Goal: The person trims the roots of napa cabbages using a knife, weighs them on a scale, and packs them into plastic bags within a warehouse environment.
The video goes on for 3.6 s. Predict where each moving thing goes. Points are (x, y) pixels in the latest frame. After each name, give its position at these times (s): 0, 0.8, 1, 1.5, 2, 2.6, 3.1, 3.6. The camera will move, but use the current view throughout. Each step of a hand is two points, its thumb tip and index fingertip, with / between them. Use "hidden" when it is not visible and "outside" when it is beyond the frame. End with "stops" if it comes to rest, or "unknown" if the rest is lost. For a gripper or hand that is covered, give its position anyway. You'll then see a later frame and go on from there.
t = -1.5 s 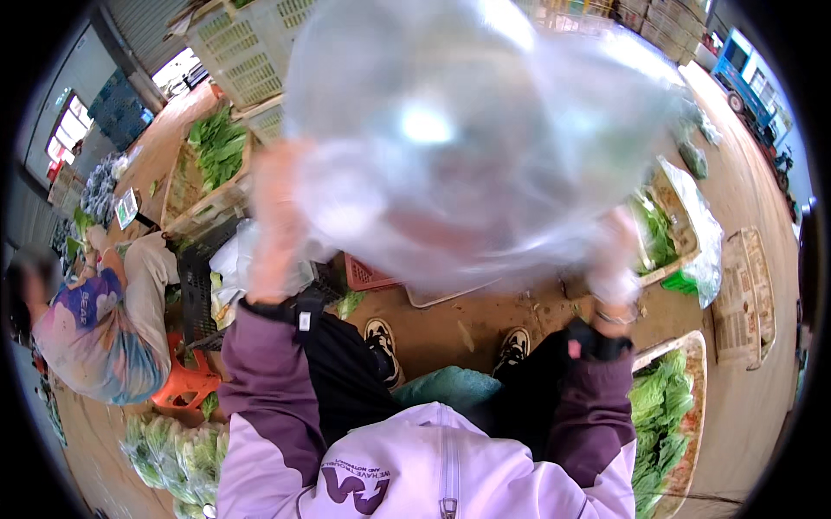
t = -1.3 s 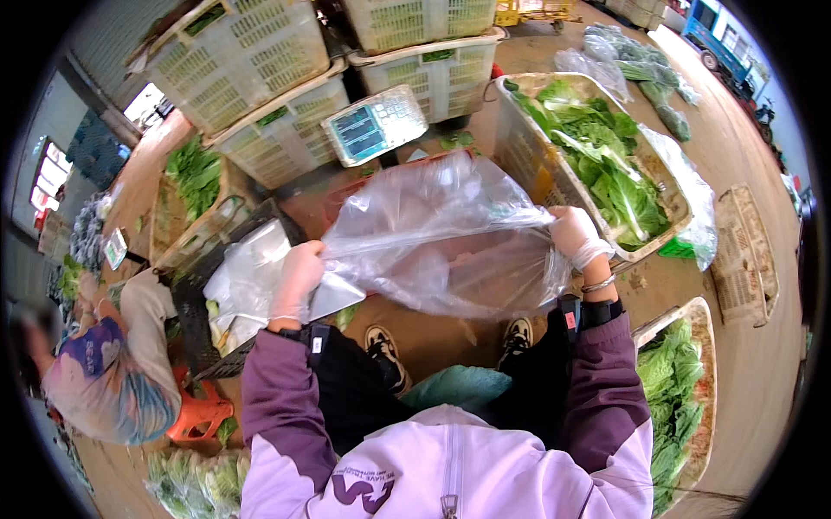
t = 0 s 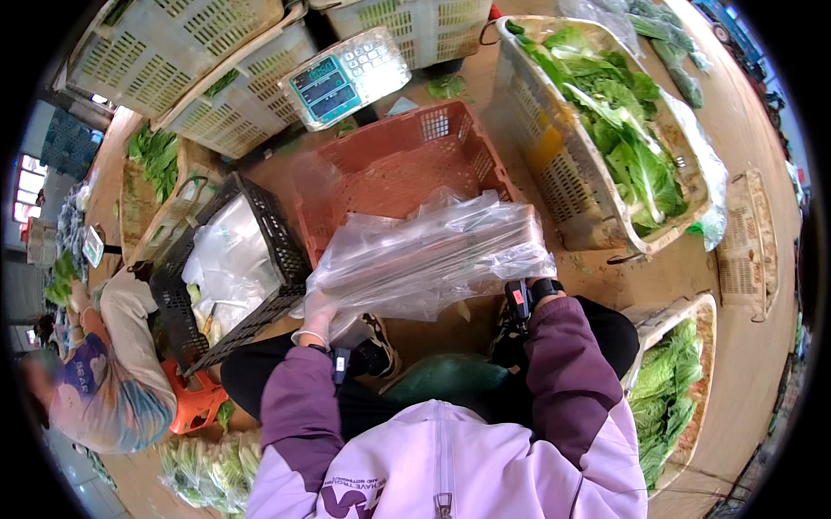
clear plastic bag: (426, 256) (416, 227) (408, 220) (410, 219) (409, 212) (417, 217) (410, 217) (418, 239)
left hand: (322, 290)/(327, 288) (371, 236)/(369, 236) (365, 224)/(358, 214) (356, 252)/(350, 240) (354, 226)/(344, 216) (374, 259)/(367, 248) (368, 244)/(364, 244) (350, 273)/(351, 267)
right hand: (511, 246)/(512, 242) (470, 185)/(471, 183) (455, 192)/(458, 188) (441, 180)/(446, 182) (453, 187)/(460, 188) (439, 183)/(447, 186) (436, 196)/(436, 187) (479, 249)/(475, 216)

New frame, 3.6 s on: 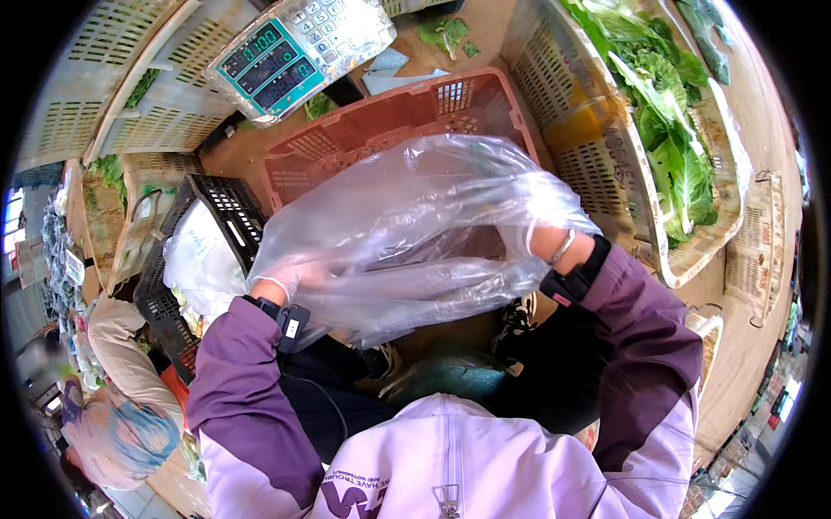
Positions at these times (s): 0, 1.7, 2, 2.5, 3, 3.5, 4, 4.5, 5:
clear plastic bag: (415, 236) (412, 223) (412, 223) (413, 217) (405, 245) (405, 227) (406, 237) (399, 239) (403, 232)
left hand: (338, 283)/(338, 270) (367, 222)/(366, 207) (368, 251)/(365, 238) (411, 263)/(410, 236) (401, 350)/(400, 311) (351, 231)/(320, 185) (404, 314)/(400, 275) (411, 342)/(408, 311) (382, 278)/(371, 264)
right hand: (489, 249)/(484, 204) (470, 194)/(470, 177) (475, 198)/(476, 179) (445, 211)/(442, 185) (423, 316)/(417, 274) (440, 313)/(429, 282) (428, 334)/(423, 298) (426, 342)/(426, 314) (425, 272)/(422, 228)

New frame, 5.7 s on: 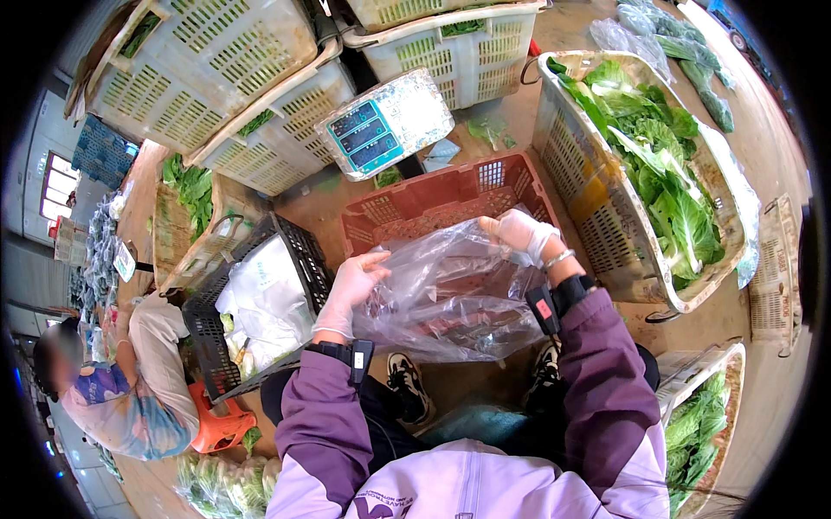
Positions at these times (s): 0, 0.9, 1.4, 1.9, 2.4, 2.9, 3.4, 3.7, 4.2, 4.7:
clear plastic bag: (448, 292) (450, 296) (452, 301) (458, 295) (460, 283) (450, 282) (448, 280) (467, 287) (467, 291) (473, 277)
left hand: (385, 269)/(389, 262) (385, 260)/(389, 267) (377, 324)/(375, 252) (391, 222)/(397, 235) (462, 264)/(473, 255) (418, 321)/(405, 311) (404, 348)/(404, 353) (394, 289)/(381, 245) (438, 255)/(433, 212) (393, 233)/(392, 218)
right hand: (480, 222)/(493, 246) (425, 224)/(433, 244) (460, 259)/(434, 232) (459, 205)/(467, 202) (490, 254)/(490, 251) (468, 267)/(469, 265) (450, 284)/(446, 270) (407, 255)/(394, 261) (429, 243)/(434, 235) (449, 378)/(447, 356)

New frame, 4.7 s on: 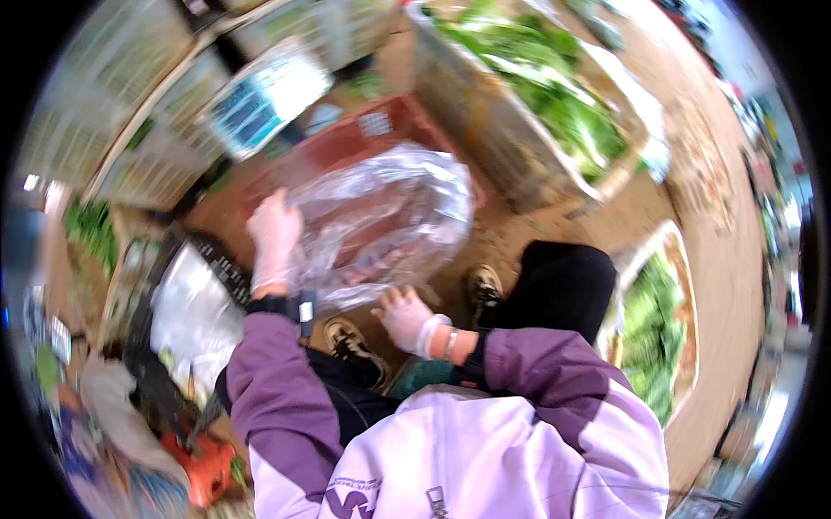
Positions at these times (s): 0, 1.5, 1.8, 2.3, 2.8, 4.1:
clear plastic bag: (379, 227) (357, 224) stops
knife with wooden handle: hidden (643, 355) (649, 355) (668, 141) (622, 98) (616, 105)
napa cabbage: hidden (615, 309) (644, 290) (622, 98) (537, 74) (548, 71)
left hand: (288, 205)/(283, 191) (600, 327)/(615, 272) (642, 298)/(637, 280) (619, 116)/(602, 92) (552, 81)/(532, 70) (537, 64)/(538, 71)
right hand: (389, 329)/(379, 309) (624, 356)/(623, 358) (636, 356)/(632, 348) (651, 168)/(647, 159) (592, 123)/(601, 120) (606, 121)/(587, 129)

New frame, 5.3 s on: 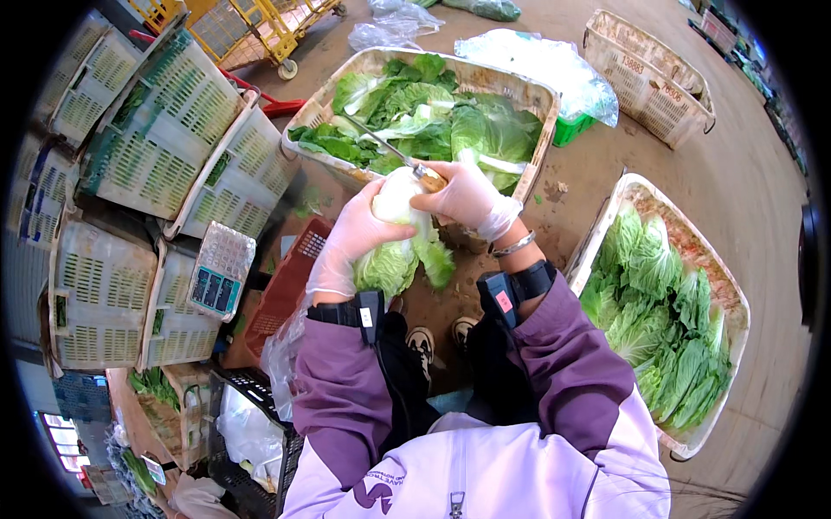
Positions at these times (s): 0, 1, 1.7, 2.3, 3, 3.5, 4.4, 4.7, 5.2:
knife with wooden handle: (396, 154) (411, 135) (433, 128) (421, 169) (517, 154) (403, 229) (358, 235) (407, 190) (660, 277)
napa cabbage: (396, 231) (418, 218) (417, 212) (418, 217) (418, 207) (225, 358) (331, 308) (317, 302) (327, 304)
left hand: (415, 232)/(398, 182) (386, 178)/(413, 166) (419, 198)/(422, 158) (433, 199)/(428, 172) (443, 200)/(427, 162) (250, 366)/(226, 308) (373, 278)/(369, 275) (360, 288)/(357, 290) (337, 376)/(339, 379)
right hand: (415, 207)/(415, 175) (412, 176)/(416, 167) (424, 174)/(425, 142) (462, 177)/(463, 163) (516, 156)/(527, 158) (393, 257)/(406, 205) (370, 261)/(373, 243) (410, 230)/(418, 205) (644, 308)/(647, 304)

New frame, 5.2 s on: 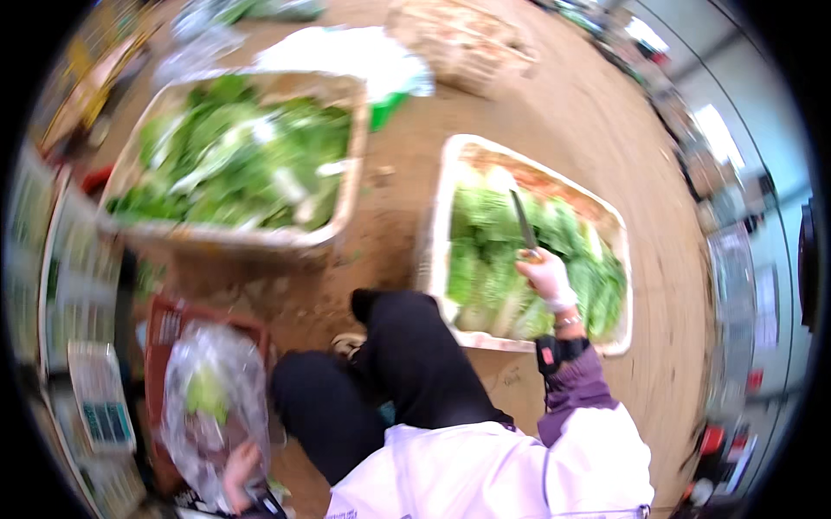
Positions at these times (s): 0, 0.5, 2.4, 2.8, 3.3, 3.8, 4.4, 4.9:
knife with wooden handle: (525, 230) (516, 169) (382, 133) (255, 49) (264, 177) (372, 120) (262, 158) (254, 202)
napa cabbage: (495, 209) (538, 209) (352, 222) (253, 256) (246, 228) (212, 237) (244, 269) (266, 273)
left hand: (256, 451)/(260, 452) (246, 444)/(235, 439) (367, 188)/(329, 152) (267, 243)/(269, 190) (283, 204)/(263, 176) (262, 216)/(231, 179) (141, 267)/(208, 207) (217, 276)/(228, 220)
right hand: (519, 263)/(520, 257) (509, 170)/(516, 166) (372, 160)/(354, 113) (251, 71)/(235, 48) (303, 173)/(305, 159) (389, 125)/(397, 127) (267, 220)/(240, 191) (261, 262)/(261, 222)

